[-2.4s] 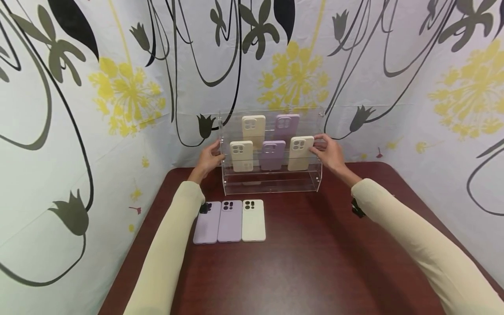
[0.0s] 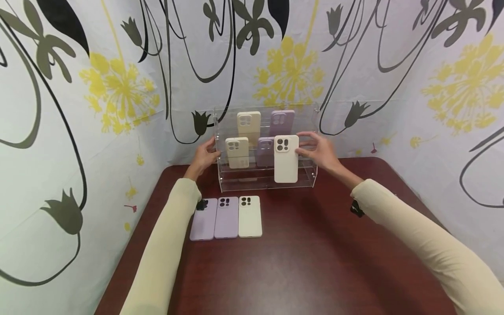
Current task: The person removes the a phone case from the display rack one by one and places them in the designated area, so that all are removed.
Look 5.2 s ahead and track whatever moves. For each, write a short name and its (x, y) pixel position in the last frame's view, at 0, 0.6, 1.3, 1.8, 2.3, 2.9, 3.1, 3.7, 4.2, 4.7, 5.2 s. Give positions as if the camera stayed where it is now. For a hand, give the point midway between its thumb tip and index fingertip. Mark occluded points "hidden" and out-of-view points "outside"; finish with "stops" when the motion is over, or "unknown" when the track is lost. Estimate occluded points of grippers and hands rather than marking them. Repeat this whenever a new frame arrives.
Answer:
cream phone case: (286, 158) (280, 177) (273, 194) (271, 207) (272, 211) stops
right hand: (301, 143) (293, 161) (286, 178) (281, 191) (283, 195) (283, 197) (283, 197) (284, 199) (284, 199) (286, 186) (288, 165)

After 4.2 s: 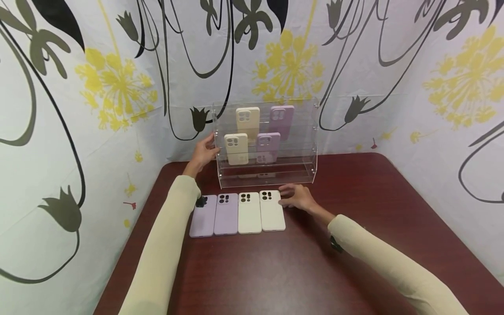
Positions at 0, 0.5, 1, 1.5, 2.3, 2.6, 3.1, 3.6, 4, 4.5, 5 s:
lavender phone case: (268, 148) (268, 148) (268, 148) (268, 148) (267, 149) (267, 147) (272, 140) (277, 136) (279, 137) (283, 151) (288, 168)
right hand: (283, 196) (286, 182) (287, 161) (286, 148) (280, 140) (282, 138) (287, 132) (292, 128) (295, 128) (298, 135) (301, 152)

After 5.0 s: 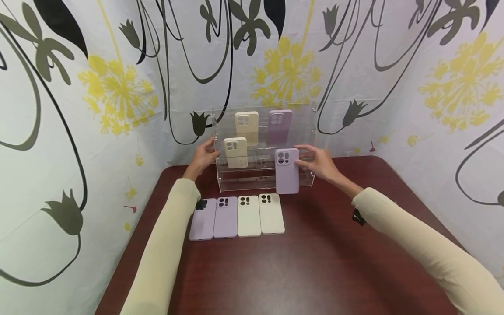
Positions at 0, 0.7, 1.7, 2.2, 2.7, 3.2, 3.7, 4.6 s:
lavender phone case: (287, 171) (291, 188) (293, 207) (294, 210) stops
right hand: (299, 155) (302, 172) (302, 190) (303, 193) (303, 195) (296, 184) (278, 165) (251, 144)

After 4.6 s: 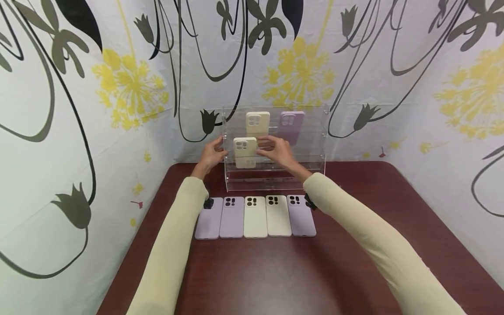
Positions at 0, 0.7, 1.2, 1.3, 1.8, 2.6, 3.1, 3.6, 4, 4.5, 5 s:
cream phone case: (246, 152) (245, 152) (251, 143) (253, 142) (262, 140) (283, 153) (297, 160) (310, 169) (319, 176) (325, 188) (325, 202)
right hand: (261, 145) (257, 143) (264, 135) (266, 134) (277, 130) (296, 136) (310, 144) (324, 154) (333, 160) (339, 172) (339, 184)

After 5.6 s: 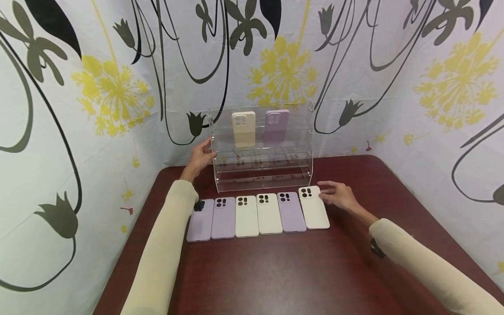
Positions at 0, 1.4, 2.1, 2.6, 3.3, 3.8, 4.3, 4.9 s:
right hand: (324, 190) (323, 191) (317, 174) (311, 161) (298, 139) (293, 126) (291, 120) (290, 118)

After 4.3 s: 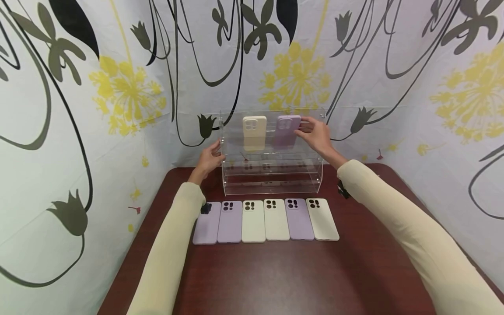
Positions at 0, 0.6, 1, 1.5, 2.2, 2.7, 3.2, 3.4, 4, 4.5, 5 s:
lavender phone case: (287, 131) (287, 131) (289, 128) (296, 121) (311, 129) (322, 147) (335, 166) (340, 172) (346, 191) (345, 202) (346, 211)
right hand: (302, 125) (302, 123) (305, 119) (312, 114) (328, 116) (338, 132) (352, 151) (356, 158) (360, 176) (358, 184) (358, 193)

